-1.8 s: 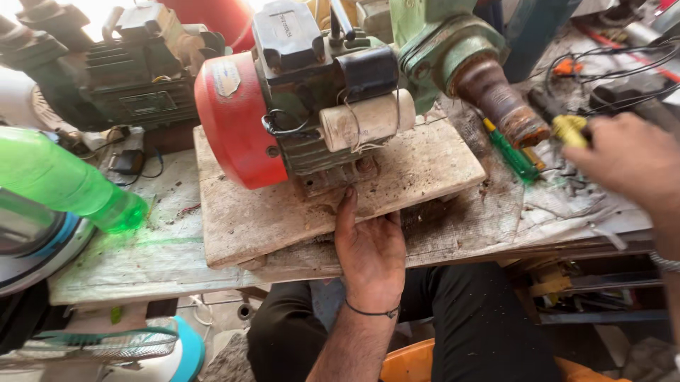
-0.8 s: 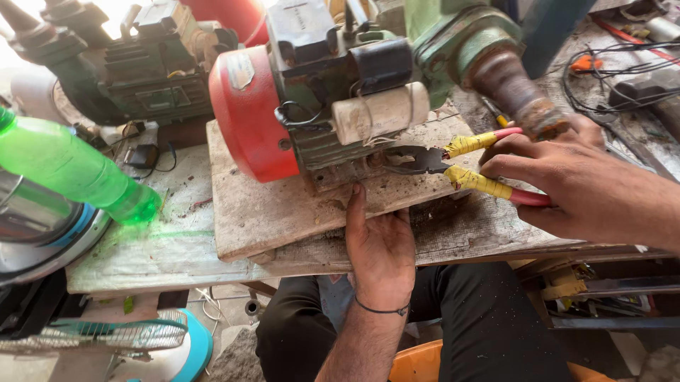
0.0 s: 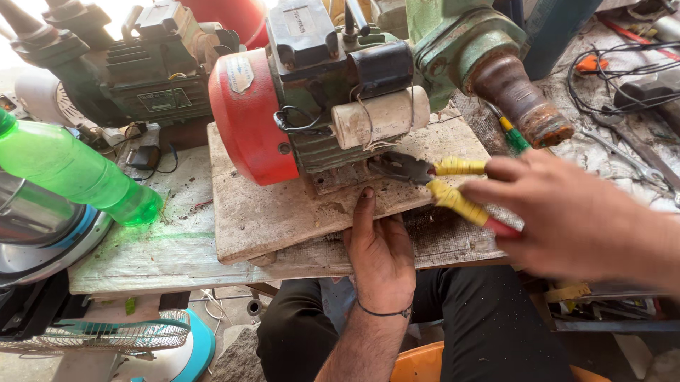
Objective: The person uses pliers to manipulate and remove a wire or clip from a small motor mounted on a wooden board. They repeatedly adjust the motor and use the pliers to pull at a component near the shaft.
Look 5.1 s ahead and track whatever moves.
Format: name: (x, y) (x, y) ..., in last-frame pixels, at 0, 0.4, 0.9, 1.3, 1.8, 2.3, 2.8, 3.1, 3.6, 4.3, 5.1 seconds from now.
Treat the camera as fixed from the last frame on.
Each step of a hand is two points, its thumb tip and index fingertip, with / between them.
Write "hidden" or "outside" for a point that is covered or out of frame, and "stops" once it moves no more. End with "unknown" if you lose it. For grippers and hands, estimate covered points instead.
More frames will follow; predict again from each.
pliers with yellow-taped red handles: (446, 180) (449, 172) (453, 171) (448, 166) (444, 197) (454, 154) (449, 174) (453, 150) (442, 196) (453, 144) (447, 143)
right hand: (495, 238)/(466, 201) (510, 227)/(485, 193) (515, 217)/(483, 181) (508, 214)/(474, 178) (497, 262)/(487, 225) (513, 183)/(478, 154) (512, 227)/(480, 192) (513, 182)/(467, 148) (489, 275)/(480, 229) (514, 171)/(479, 145) (511, 152)/(458, 107)

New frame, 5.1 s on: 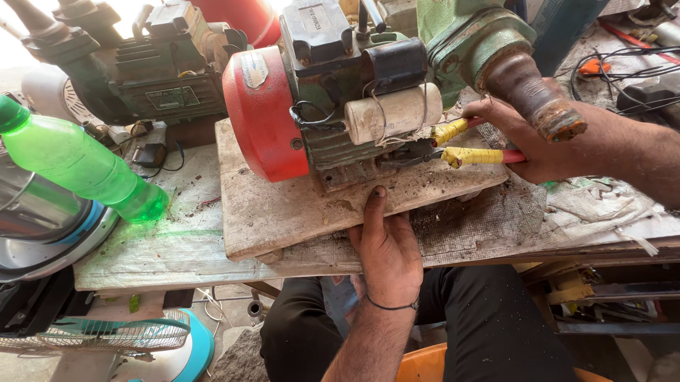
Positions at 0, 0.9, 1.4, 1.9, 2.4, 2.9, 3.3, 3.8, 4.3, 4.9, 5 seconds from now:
pliers with yellow-taped red handles: (450, 144) (456, 175) (456, 141) (451, 190) (458, 147) (454, 185) (460, 160) (461, 174) (466, 173) (459, 138) (456, 138)
left hand: (380, 200)/(365, 189) (381, 197)/(378, 185) (390, 197)/(376, 184) (390, 200)/(385, 189) (393, 196)/(381, 184) (392, 195)/(384, 186) (394, 197)/(381, 187) (394, 198)/(382, 189) (399, 198)/(380, 182) stops
right hand: (514, 154)/(461, 109) (520, 223)/(508, 142) (525, 150)/(476, 99) (509, 243)/(513, 172) (524, 147)/(472, 106) (517, 226)/(509, 164) (520, 182)/(512, 128) (532, 201)/(504, 136) (532, 214)/(516, 161) (534, 148)/(488, 117) (527, 145)/(480, 94)

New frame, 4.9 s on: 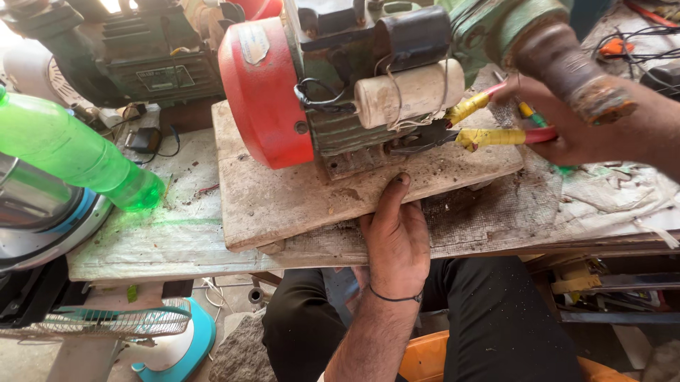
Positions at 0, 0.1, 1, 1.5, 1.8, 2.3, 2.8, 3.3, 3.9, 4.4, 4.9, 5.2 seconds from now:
pliers with yellow-taped red handles: (465, 124) (463, 123) (468, 167) (465, 128) (463, 181) (467, 121) (462, 180) (465, 127) (466, 133) (454, 191) (473, 145) (472, 124)
left hand: (402, 184)/(380, 165) (401, 185)/(382, 167) (402, 191)/(389, 176) (403, 186)/(388, 174) (402, 188)/(385, 175) (405, 186)/(384, 170) (401, 187)/(383, 172) (402, 183)/(384, 169) stops
right hand: (544, 135)/(497, 102) (537, 131)/(490, 77) (537, 205)/(524, 131) (524, 138)/(470, 82) (529, 236)/(526, 160) (545, 125)/(489, 80) (520, 238)/(518, 169) (534, 152)/(498, 129) (545, 159)/(495, 135) (501, 275)/(498, 225) (541, 196)/(518, 162) (536, 144)/(499, 119)

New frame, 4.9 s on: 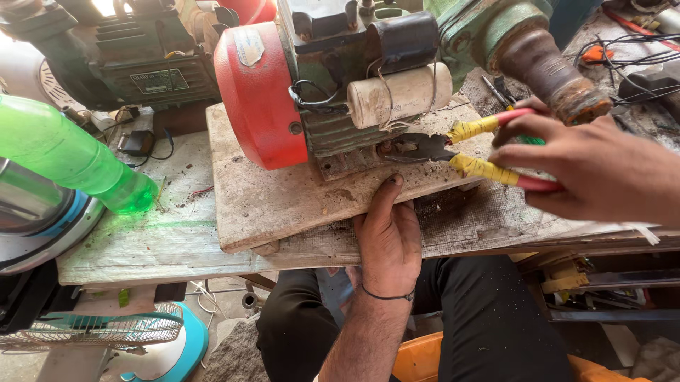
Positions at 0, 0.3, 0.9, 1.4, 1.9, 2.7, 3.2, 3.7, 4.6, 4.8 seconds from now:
pliers with yellow-taped red handles: (463, 149) (463, 127) (458, 124) (461, 177) (459, 124) (460, 175) (456, 126) (461, 173) (462, 174) (469, 154)
right hand: (530, 197)/(507, 164) (524, 147)/(488, 123) (508, 134)/(471, 84) (519, 226)/(524, 149) (511, 131)/(473, 77) (516, 218)/(521, 144) (511, 134)/(474, 81) (515, 213)/(518, 144) (520, 218)/(524, 149) (544, 169)/(515, 112)

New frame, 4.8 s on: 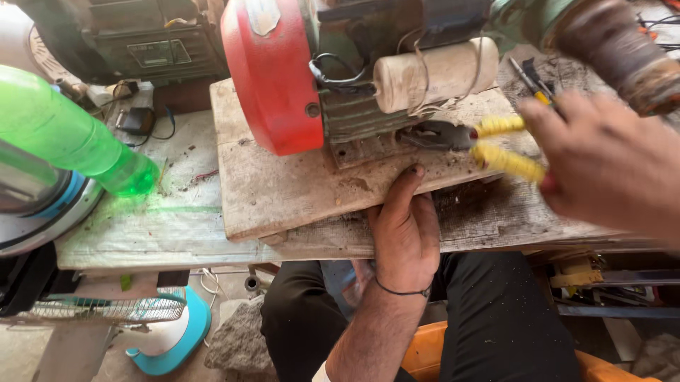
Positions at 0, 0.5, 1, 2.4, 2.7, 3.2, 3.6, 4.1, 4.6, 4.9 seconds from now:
pliers with yellow-taped red handles: (484, 142) (490, 133) (476, 115) (471, 146) (444, 152) (442, 177) (418, 201) (419, 222) stops
left hand: (414, 172)/(396, 157) (416, 172)/(395, 156) (411, 179)/(395, 161) (403, 185)/(393, 176) (380, 170)/(374, 153) (376, 206)/(366, 172) (338, 82)/(421, 17) (367, 115)/(435, 74) (374, 122)/(442, 73) (378, 128)/(442, 74)
right hand: (564, 160)/(538, 98) (552, 153)/(520, 99) (539, 130)/(496, 64) (541, 169)/(513, 103) (489, 201)/(476, 164) (458, 233)/(458, 210) (423, 265)/(424, 232) (422, 280)/(419, 248) (426, 276)/(425, 251) (420, 269)/(429, 229)

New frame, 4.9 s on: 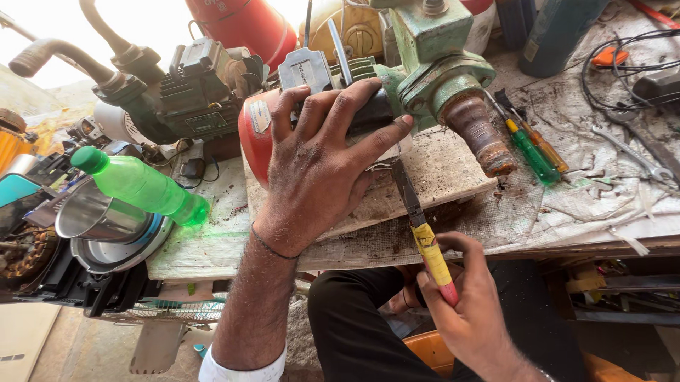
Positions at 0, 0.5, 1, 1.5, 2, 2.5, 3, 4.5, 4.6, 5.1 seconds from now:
pliers with yellow-taped red handles: (424, 236) (414, 239) (412, 241) (437, 225) (438, 227) (431, 229) (420, 234) (431, 231) (428, 229) (468, 210)
left hand: (369, 162)/(410, 121) (365, 160)/(406, 123) (369, 164)/(405, 126) (370, 173)/(406, 128) (361, 170)/(404, 127) (374, 172)/(402, 128) (370, 177)/(401, 123) (368, 174)/(398, 122) (364, 174)/(398, 122) (372, 165)/(409, 119)
right hand: (422, 276)/(430, 241) (435, 291)/(400, 266) (436, 311)/(418, 282) (435, 271)/(444, 243) (435, 275)/(445, 245) (432, 276)/(442, 242) (416, 288)/(415, 269) (444, 282)/(434, 265) (444, 271)/(428, 252) (477, 265)/(487, 235)

